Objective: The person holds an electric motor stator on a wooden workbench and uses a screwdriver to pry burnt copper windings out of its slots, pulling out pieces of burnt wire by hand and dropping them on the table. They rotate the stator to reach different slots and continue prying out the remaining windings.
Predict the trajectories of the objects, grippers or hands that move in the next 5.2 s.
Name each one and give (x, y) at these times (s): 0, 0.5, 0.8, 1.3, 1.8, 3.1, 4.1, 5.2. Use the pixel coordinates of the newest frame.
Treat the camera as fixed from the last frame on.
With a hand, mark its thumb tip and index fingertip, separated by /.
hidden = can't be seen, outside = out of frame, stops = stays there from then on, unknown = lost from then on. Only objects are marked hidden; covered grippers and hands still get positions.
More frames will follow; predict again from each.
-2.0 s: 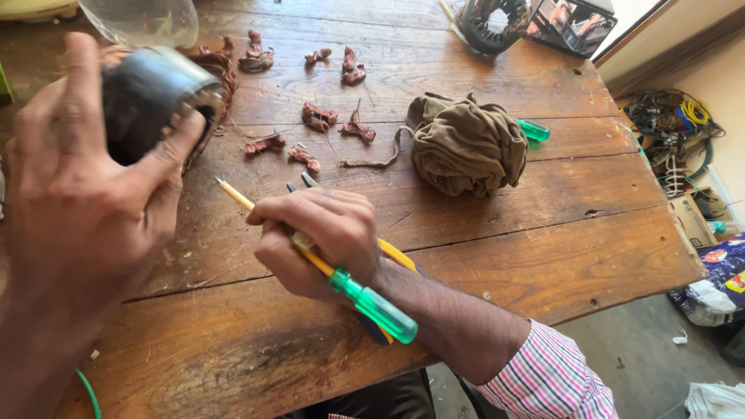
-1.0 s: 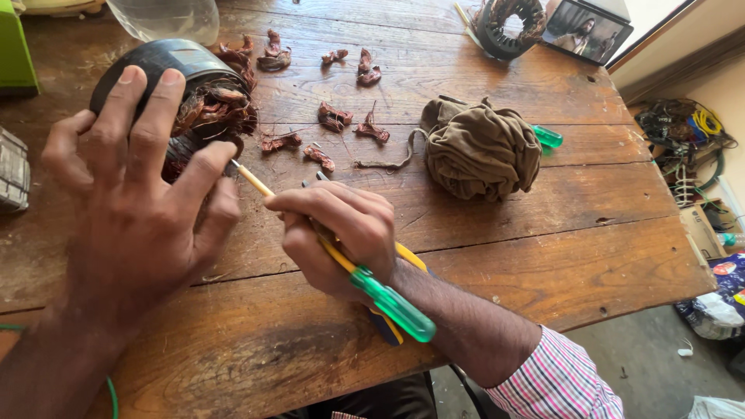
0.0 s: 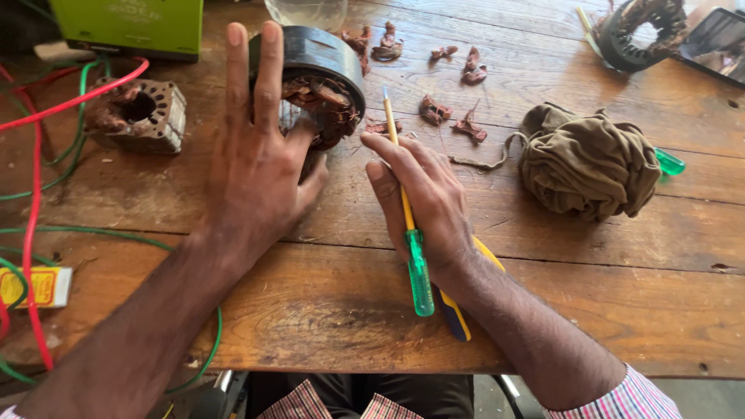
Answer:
screwdriver with green handle and yellow shaft: (409, 216) (427, 249) (398, 221) (425, 177) (412, 189) (420, 197) (425, 192) (420, 201)
left hand: (320, 162)/(309, 130) (306, 145)/(306, 126) (313, 133)/(308, 117) (312, 128)/(309, 107) (319, 155)/(307, 122) (312, 117)/(295, 106) (325, 115)/(290, 102) (333, 152)/(299, 102)
right hand: (371, 168)/(367, 131) (376, 193)/(365, 169) (357, 188)/(355, 163) (372, 147)/(357, 145) (363, 155)/(342, 149) (372, 159)/(355, 153) (377, 156)/(359, 148) (364, 169)/(361, 156)

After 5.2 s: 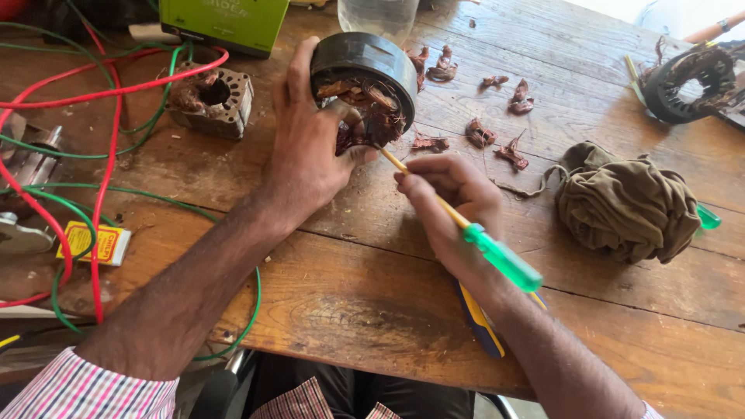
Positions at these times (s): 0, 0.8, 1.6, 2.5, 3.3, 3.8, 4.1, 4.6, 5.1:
black round motor stator with burnt copper windings: (363, 91) (389, 118) (396, 122) (406, 120) (396, 119) (378, 115) (382, 118) (379, 112) (369, 113)
screwdriver with green handle and yellow shaft: (459, 219) (500, 230) (497, 235) (494, 228) (498, 206) (486, 209) (491, 207) (501, 225) (475, 233)
left hand: (378, 160)/(354, 109) (380, 185)/(362, 139) (379, 188)/(371, 154) (367, 168)/(369, 150) (366, 183)/(369, 142) (370, 178)/(365, 143) (377, 178)/(369, 144) (387, 162)/(360, 123) (367, 160)/(353, 133)
right hand: (410, 180)/(408, 168) (435, 192)/(426, 188) (433, 190)/(425, 185) (431, 190)/(418, 180) (432, 173)/(412, 195) (433, 176)/(404, 195) (440, 170)/(408, 190) (441, 178)/(417, 200) (432, 183)/(412, 200)

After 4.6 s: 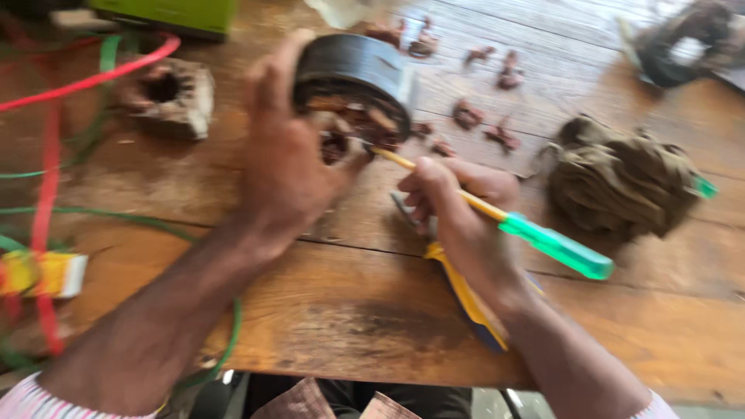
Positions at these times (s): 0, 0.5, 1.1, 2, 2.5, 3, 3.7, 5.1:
black round motor stator with burnt copper windings: (353, 93) (342, 94) (328, 87) (335, 86) (349, 89) (344, 86) (336, 75) (353, 73)
screwdriver with green handle and yellow shaft: (491, 211) (463, 220) (459, 213) (459, 223) (440, 254) (439, 251) (442, 244) (445, 241)
left hand: (366, 148)/(333, 106) (344, 146)/(326, 117) (334, 138)/(314, 101) (298, 98)/(292, 62) (342, 99)/(329, 40) (353, 70)/(383, 44) (333, 54)/(364, 14) (374, 73)/(406, 41)
right hand: (424, 163)/(401, 188) (414, 170)/(395, 188) (412, 168)/(390, 184) (413, 172)/(399, 190) (403, 209)/(405, 213) (405, 204)/(406, 209) (403, 195)/(404, 202) (407, 194)/(407, 197)

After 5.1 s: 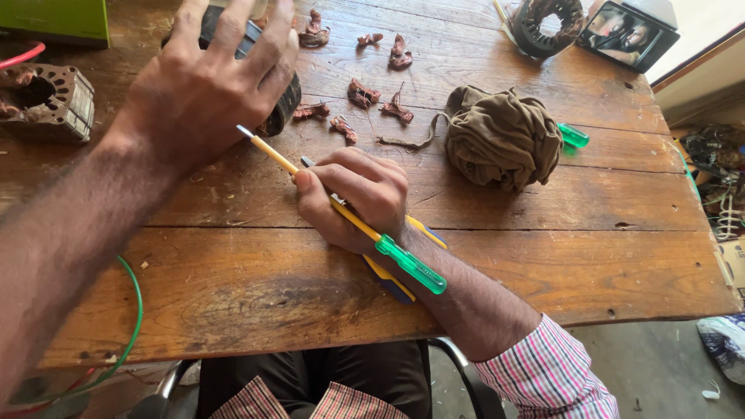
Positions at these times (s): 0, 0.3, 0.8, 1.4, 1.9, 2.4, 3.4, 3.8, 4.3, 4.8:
black round motor stator with burnt copper windings: (242, 70) (239, 67) (229, 63) (225, 59) (226, 68) (229, 75) (275, 81) (262, 86) (263, 90) (278, 87)
screwdriver with green handle and yellow shaft: (347, 214) (350, 214) (348, 215) (349, 211) (349, 216) (385, 194) (366, 170) (359, 164) (358, 168) (371, 159)
left hand: (265, 68)/(287, 35) (269, 53)/(284, 31) (291, 53)/(292, 22) (295, 28)/(290, 11) (257, 45)/(272, 25) (233, 112)/(171, 72) (286, 133)/(262, 92) (282, 141)/(263, 132) (284, 173)/(265, 165) (262, 159)/(236, 164)
right hand: (303, 174)/(304, 177) (304, 173)/(305, 178) (305, 172)/(307, 178) (305, 167)/(306, 172) (310, 174)/(312, 181) (354, 125)/(341, 96) (315, 139)/(338, 74) (318, 129)/(338, 77) (302, 147)/(336, 74) (320, 130)/(343, 73)

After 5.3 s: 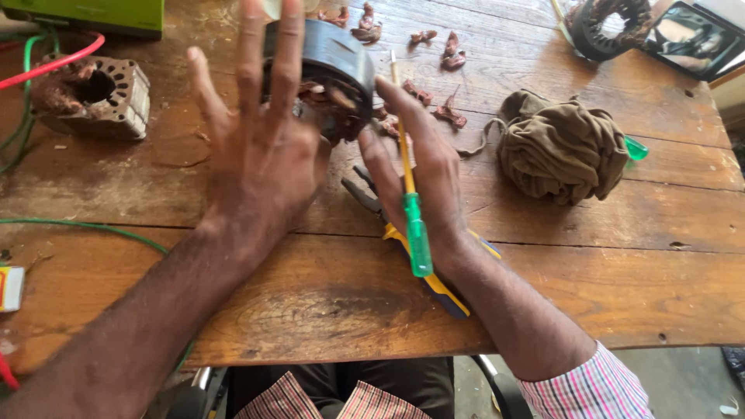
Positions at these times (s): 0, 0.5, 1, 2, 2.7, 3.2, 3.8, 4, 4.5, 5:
black round motor stator with burnt copper windings: (319, 79) (308, 82) (296, 72) (306, 86) (320, 93) (321, 91) (322, 89) (320, 90) (312, 85) (308, 85)
screwdriver with green handle and yellow shaft: (409, 177) (393, 168) (385, 166) (423, 219) (400, 226) (400, 203) (425, 166) (414, 192) (422, 173) (432, 185)
left hand: (320, 120)/(311, 78) (286, 118)/(302, 89) (289, 111)/(296, 91) (310, 137)/(306, 112) (331, 176)/(321, 121) (329, 166)/(318, 113) (328, 160)/(314, 107) (325, 166)/(307, 113) (339, 153)/(333, 84) (326, 136)/(305, 109)
right hand: (365, 136)/(384, 79) (361, 137)/(379, 83) (351, 136)/(368, 71) (388, 160)/(384, 126) (364, 189)/(365, 161) (363, 167)/(362, 154) (383, 139)/(375, 137) (370, 152)/(368, 147) (376, 148)/(366, 147) (392, 150)/(383, 148)

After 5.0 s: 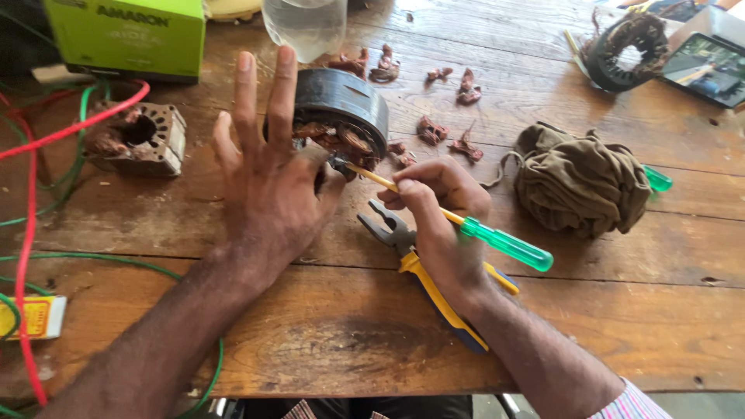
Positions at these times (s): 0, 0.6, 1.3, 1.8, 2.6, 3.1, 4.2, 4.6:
screwdriver with green handle and yellow shaft: (449, 216) (422, 230) (431, 226) (387, 261) (393, 248) (392, 246) (422, 244) (393, 262)
left hand: (346, 168)/(326, 143) (331, 203)/(318, 183) (337, 190)/(329, 144) (338, 182)/(315, 144) (349, 170)/(318, 139) (353, 166)/(326, 136) (348, 187)/(335, 137) (350, 190)/(321, 142)
right hand: (410, 183)/(401, 180) (385, 191)/(383, 181) (391, 195)/(383, 186) (365, 244)/(338, 211) (371, 224)/(345, 193) (365, 219)/(347, 192) (382, 219)/(367, 203) (367, 241)/(344, 203)

